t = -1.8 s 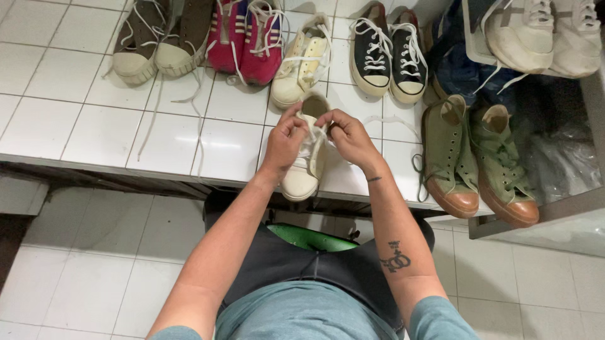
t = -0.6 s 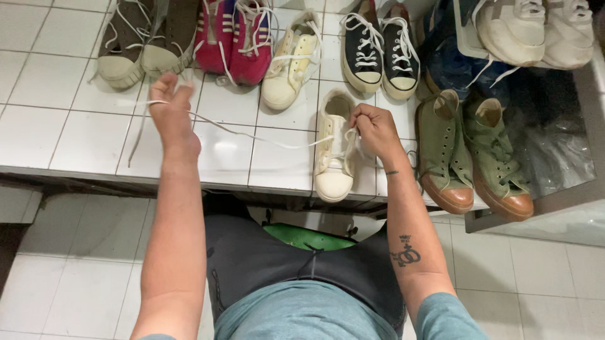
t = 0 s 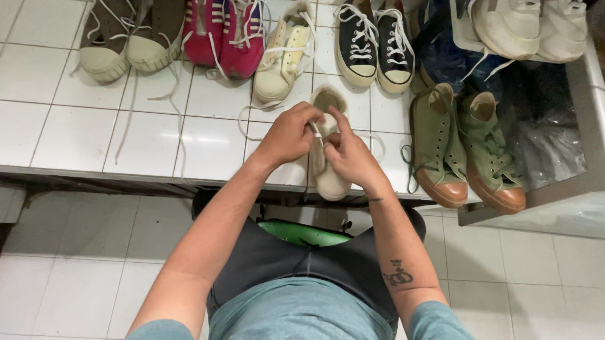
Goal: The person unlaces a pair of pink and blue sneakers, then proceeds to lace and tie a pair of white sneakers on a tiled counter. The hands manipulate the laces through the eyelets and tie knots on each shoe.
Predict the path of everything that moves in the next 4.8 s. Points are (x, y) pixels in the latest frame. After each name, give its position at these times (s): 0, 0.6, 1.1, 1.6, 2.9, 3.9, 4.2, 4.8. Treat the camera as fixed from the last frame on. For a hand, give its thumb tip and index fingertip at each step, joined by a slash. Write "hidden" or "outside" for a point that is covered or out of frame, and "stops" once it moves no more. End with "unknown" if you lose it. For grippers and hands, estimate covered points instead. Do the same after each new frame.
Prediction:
cream white sneaker: (330, 144) (308, 146) (313, 138) (312, 140) (315, 143) (299, 150) (296, 152) (290, 153)
white shoelace: (319, 138) (303, 152) (333, 137) (316, 145) (312, 155) (319, 150) (307, 157) (306, 151)
left hand: (307, 131)/(323, 116) (279, 136)/(281, 136) (279, 132)/(281, 130) (302, 156)/(288, 114) (302, 154)/(312, 147) (268, 135)/(273, 135) (271, 138)/(274, 133) (263, 135)/(264, 133)
right hand: (330, 148)/(334, 109) (314, 158)/(312, 155) (372, 126)/(366, 128) (322, 141)/(326, 129) (316, 154)/(316, 148) (357, 133)/(350, 133) (326, 136)/(338, 110) (357, 138)/(346, 142)

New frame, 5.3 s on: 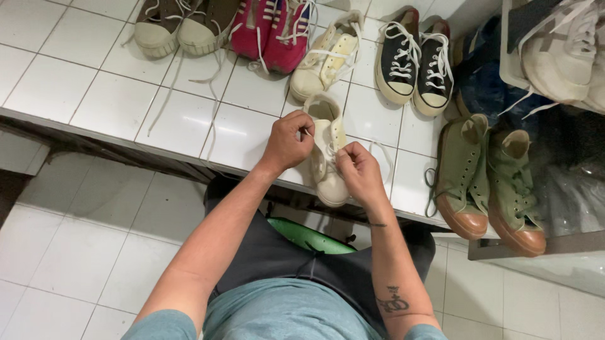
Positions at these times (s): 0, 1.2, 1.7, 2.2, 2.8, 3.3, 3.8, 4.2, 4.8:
white shoelace: (328, 158) (326, 153) (327, 147) (316, 139) (323, 163) (326, 164) (342, 157) (334, 160) (345, 162)
left hand: (306, 133)/(307, 134) (315, 157)/(322, 143) (320, 130)/(317, 125) (265, 81)/(228, 45) (335, 140)/(326, 127) (331, 127)/(323, 129) (333, 130)/(325, 132) (335, 132)/(327, 132) (335, 135)/(328, 137)
right hand: (338, 151)/(336, 157) (348, 137)/(336, 116) (349, 143)/(338, 118) (343, 146)/(350, 136) (323, 155)/(330, 156) (339, 166)/(344, 166) (367, 152)/(364, 157) (340, 157)/(343, 143) (361, 146)/(365, 131)

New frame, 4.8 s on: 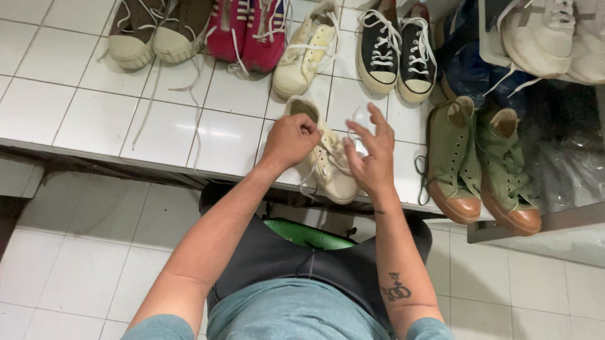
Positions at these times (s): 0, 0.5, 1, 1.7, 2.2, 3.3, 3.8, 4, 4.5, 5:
cream white sneaker: (322, 151) (325, 152) (323, 153) (319, 154) (321, 154) (327, 155) (317, 134) (318, 140) stops
white shoelace: (333, 159) (345, 154) (338, 151) (329, 160) (337, 161) (337, 156) (298, 130) (309, 151) (311, 143) (307, 152)
left hand: (321, 132)/(314, 135) (321, 135)/(314, 136) (329, 137)/(320, 137) (313, 133)/(307, 139) (322, 162)/(324, 150) (332, 157)/(331, 158) (231, 98)/(241, 95) (279, 122)/(267, 94) (285, 107)/(287, 106) (285, 135)/(301, 107)
right hand: (346, 141)/(349, 125) (389, 117)/(397, 113) (356, 131)/(359, 132) (335, 140)/(338, 140) (343, 142)/(346, 135) (353, 132)/(351, 141) (350, 131)/(348, 140) (344, 133)/(342, 142) (344, 132)/(345, 140) (339, 136)/(344, 138)

